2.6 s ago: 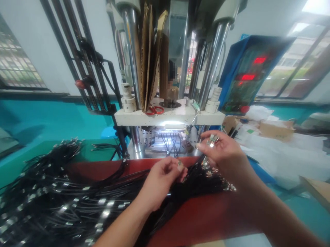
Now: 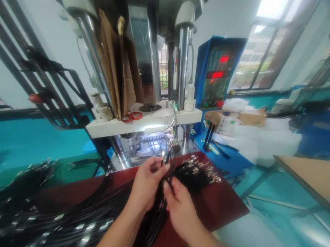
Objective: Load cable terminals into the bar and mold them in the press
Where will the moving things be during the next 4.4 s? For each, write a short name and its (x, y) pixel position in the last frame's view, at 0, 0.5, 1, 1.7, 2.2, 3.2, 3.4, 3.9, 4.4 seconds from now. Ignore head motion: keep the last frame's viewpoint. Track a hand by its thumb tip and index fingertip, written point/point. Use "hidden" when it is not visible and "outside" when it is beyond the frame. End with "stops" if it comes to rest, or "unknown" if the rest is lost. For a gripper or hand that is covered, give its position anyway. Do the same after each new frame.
bunch of black cables with metal terminals: (165, 184) (163, 185) (171, 197) (172, 198) (179, 203) (179, 206) stops
long slotted metal bar: hidden hidden hidden hidden (187, 155) (198, 173) (199, 174) (195, 175) (193, 174)
left hand: (170, 165)/(166, 164) (170, 158)/(168, 157) (185, 176)/(187, 180) (181, 185)/(182, 180) (193, 196)/(189, 190) (199, 198)/(195, 196) (197, 197)/(195, 198) (197, 198)/(200, 204) (196, 198)/(199, 204)
right hand: (165, 183)/(159, 182) (158, 196)/(152, 192) (176, 157)/(170, 150) (168, 158)/(169, 156) (197, 167)/(192, 171) (207, 178)/(200, 172) (207, 179)/(200, 172) (203, 181)/(197, 174) (202, 181)/(195, 174)

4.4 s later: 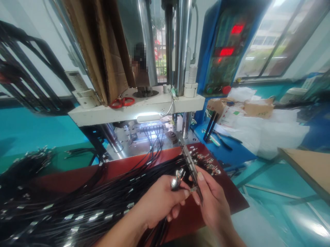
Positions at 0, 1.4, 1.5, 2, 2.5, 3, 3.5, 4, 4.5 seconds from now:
bunch of black cables with metal terminals: (171, 202) (168, 201) (168, 201) (170, 207) (170, 207) (169, 209) (172, 210) (165, 205) (169, 211)
long slotted metal bar: (190, 167) (193, 171) (193, 170) (192, 170) (192, 171) (190, 172) (190, 173) (195, 173) (191, 174)
left hand: (192, 193)/(194, 199) (181, 179)/(185, 181) (181, 180)/(184, 181) (190, 190)/(185, 186) (189, 191)/(188, 195) (191, 191)/(190, 196) (193, 191)/(191, 198) (179, 174)/(182, 177) (191, 186)/(186, 193)
right hand: (200, 175)/(193, 167) (203, 179)/(196, 172) (203, 179)/(196, 171) (202, 180)/(195, 172) (201, 180)/(194, 171) (199, 182)/(193, 172) (198, 183)/(192, 173) (203, 180)/(196, 172) (200, 182)/(193, 172)

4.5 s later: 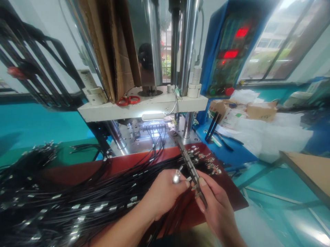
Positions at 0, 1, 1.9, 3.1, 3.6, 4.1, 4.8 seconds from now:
bunch of black cables with metal terminals: (171, 204) (168, 206) hidden (169, 202) (158, 199) (163, 197) (164, 195)
long slotted metal bar: (192, 172) (188, 170) (188, 166) (179, 170) (183, 169) stops
right hand: (201, 179)/(194, 170) (198, 181)/(191, 172) (194, 179)/(191, 170) (190, 183)/(185, 172) (195, 178)/(189, 172) (194, 180)/(188, 173) (195, 181)/(189, 172)

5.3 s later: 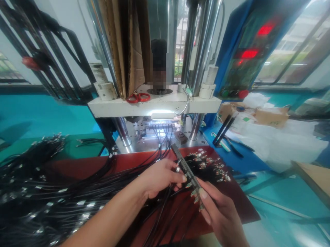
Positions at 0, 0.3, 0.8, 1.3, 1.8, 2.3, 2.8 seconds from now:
left hand: (189, 180)/(188, 182) (183, 182)/(181, 179) (179, 167)/(173, 166) (185, 170)/(181, 175) (185, 170)/(181, 174) (176, 160)/(173, 162) (182, 166)/(176, 173)

